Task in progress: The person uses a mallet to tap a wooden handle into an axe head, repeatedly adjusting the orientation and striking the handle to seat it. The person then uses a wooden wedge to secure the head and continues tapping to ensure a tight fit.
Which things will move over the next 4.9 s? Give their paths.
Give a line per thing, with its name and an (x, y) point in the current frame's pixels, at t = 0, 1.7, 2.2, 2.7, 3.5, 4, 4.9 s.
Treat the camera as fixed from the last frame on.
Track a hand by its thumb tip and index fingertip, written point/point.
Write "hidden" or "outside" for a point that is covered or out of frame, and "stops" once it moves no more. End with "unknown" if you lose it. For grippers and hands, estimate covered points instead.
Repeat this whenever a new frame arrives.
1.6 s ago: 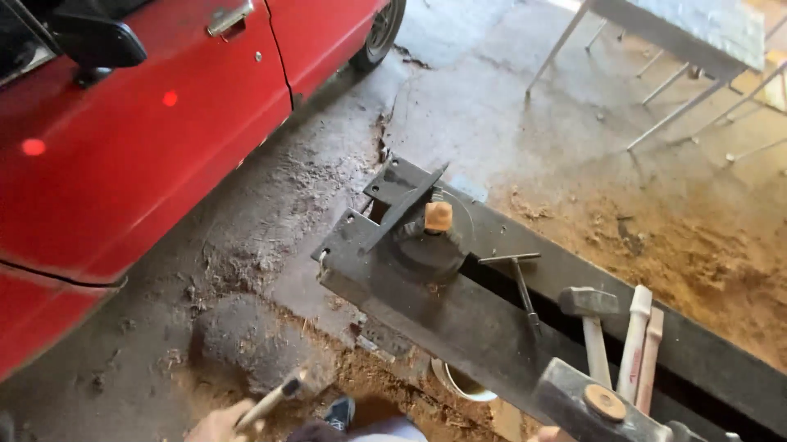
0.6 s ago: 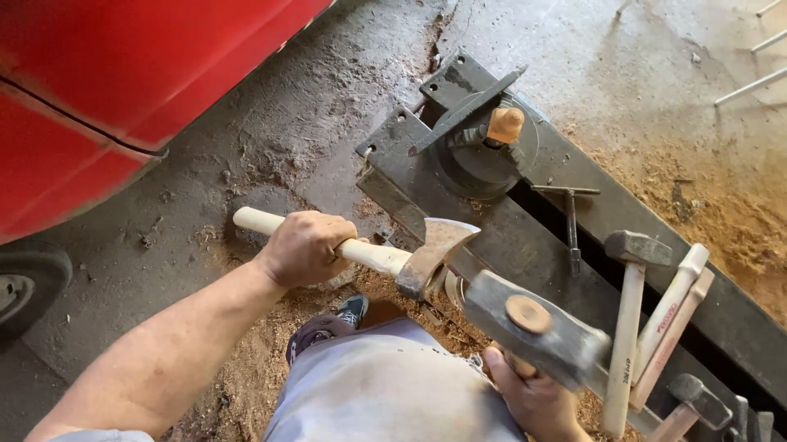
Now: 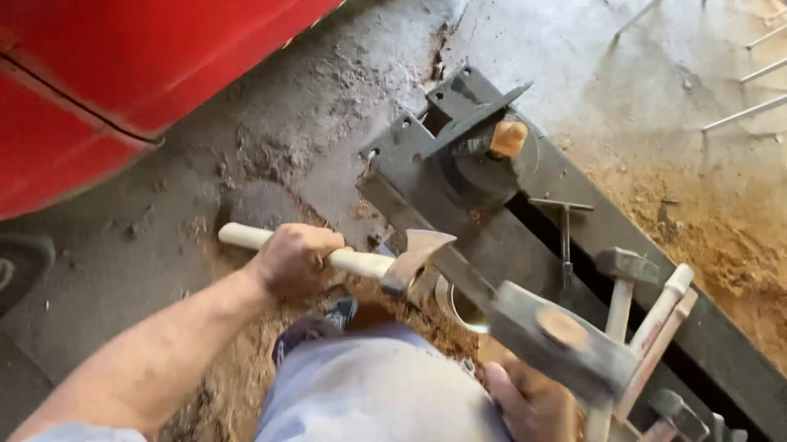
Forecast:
axe with long pale wooden handle: (354, 262) (341, 258) (364, 274) (377, 274) (350, 300) (334, 324) (378, 293)
small sledge mallet with brown handle: (553, 354) (523, 340) (516, 358) (511, 374) (517, 335) (519, 297) (515, 285)
left hand: (337, 256)/(336, 271) (340, 273)/(325, 275) (363, 287)/(363, 283) (384, 306)/(351, 311) (362, 325)/(327, 322) (340, 340)/(311, 337) (379, 290)/(380, 290)
right hand: (497, 373)/(523, 401) (478, 372)/(496, 369) unknown

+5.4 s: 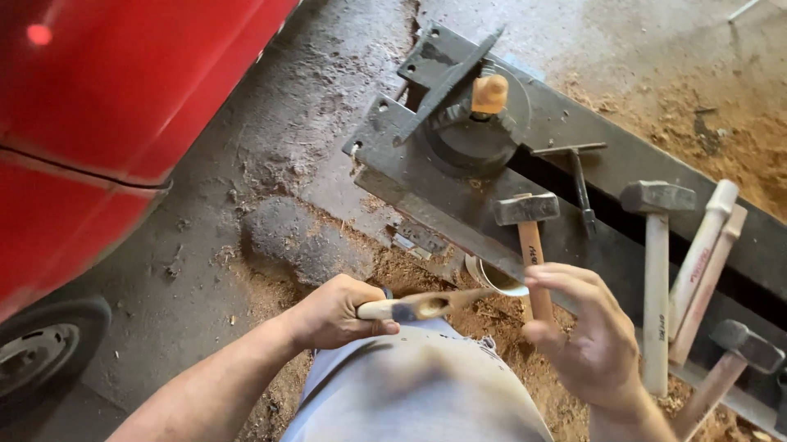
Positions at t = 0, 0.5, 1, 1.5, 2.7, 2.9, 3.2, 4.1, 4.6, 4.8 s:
axe with long pale wooden handle: (389, 311) (394, 335) (397, 278) (406, 292) (382, 303) (374, 289) (367, 285) (376, 299) (382, 304) (382, 309)
left hand: (398, 332)/(365, 328) (404, 361)/(375, 346) (307, 270)/(310, 267) (331, 286)/(327, 277) (328, 247)/(288, 243) (279, 230)/(244, 213) (219, 243)/(202, 196) (200, 218)/(214, 240) (223, 239)/(235, 263) (235, 249)/(247, 275)
right hand: (524, 332)/(536, 277) (438, 376)/(461, 357) (469, 318)/(456, 324) (480, 325)/(462, 331) (524, 381)/(498, 367) (522, 372)/(500, 364) (517, 369)/(496, 362) (512, 367)/(494, 374) (494, 357)/(471, 347) (488, 357)/(473, 354)

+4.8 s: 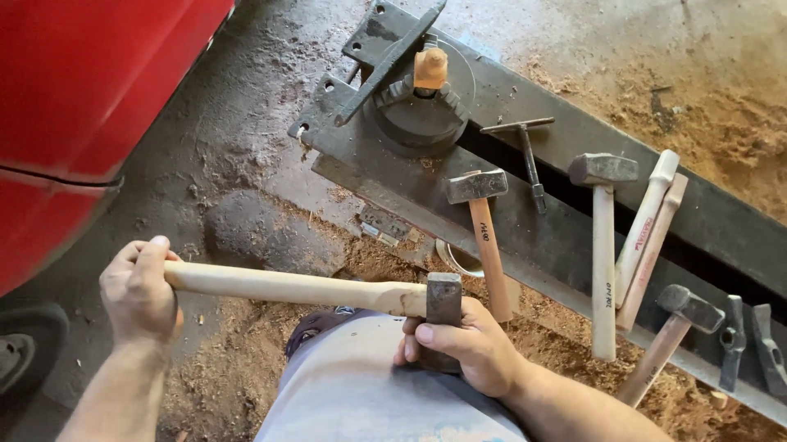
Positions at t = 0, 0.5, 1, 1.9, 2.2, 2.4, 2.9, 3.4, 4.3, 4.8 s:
axe with long pale wooden handle: (317, 291) (275, 264) (313, 248) (381, 210) (385, 213) (397, 212) (395, 215) (384, 210) (357, 194) (361, 192)
left hand: (158, 238)/(174, 265) (18, 205)/(41, 208) (225, 255)/(218, 246) (410, 213)/(402, 200) (407, 224)/(397, 211) (419, 226)/(411, 213) (388, 230)/(392, 205) (330, 366)/(343, 356) unknown
right hand: (419, 332)/(408, 331) (432, 318)/(411, 311) (392, 285)/(388, 270) (436, 315)/(437, 304) (421, 284)/(425, 264) (389, 242)/(411, 188) (381, 227)/(386, 205) (363, 223)/(374, 210) (339, 196)/(343, 190) (344, 193)/(342, 191)

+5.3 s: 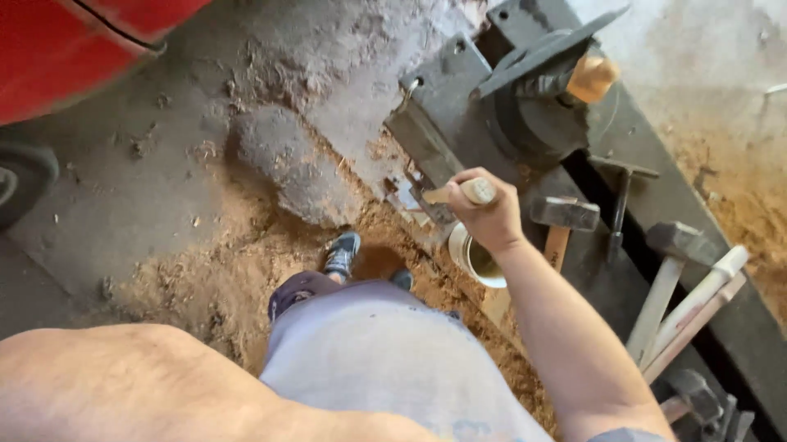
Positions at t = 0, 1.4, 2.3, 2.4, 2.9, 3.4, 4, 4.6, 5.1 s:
axe with long pale wooden handle: (470, 193) (481, 189) (486, 183) (485, 183) (473, 176) (465, 186) (471, 181) (471, 177) (464, 178)
small sledge mallet with brown handle: (558, 241) (526, 296) (359, 308) (357, 309) (444, 252) (497, 209) (449, 274) (326, 298) (423, 244)
right hand: (447, 189)/(448, 182) (464, 187)/(469, 184) (462, 183)/(469, 186) (462, 183)/(467, 187) (452, 183)/(458, 182) (449, 192)/(457, 192) (452, 187)/(464, 184) (445, 176)/(454, 181) (444, 184)/(449, 180)

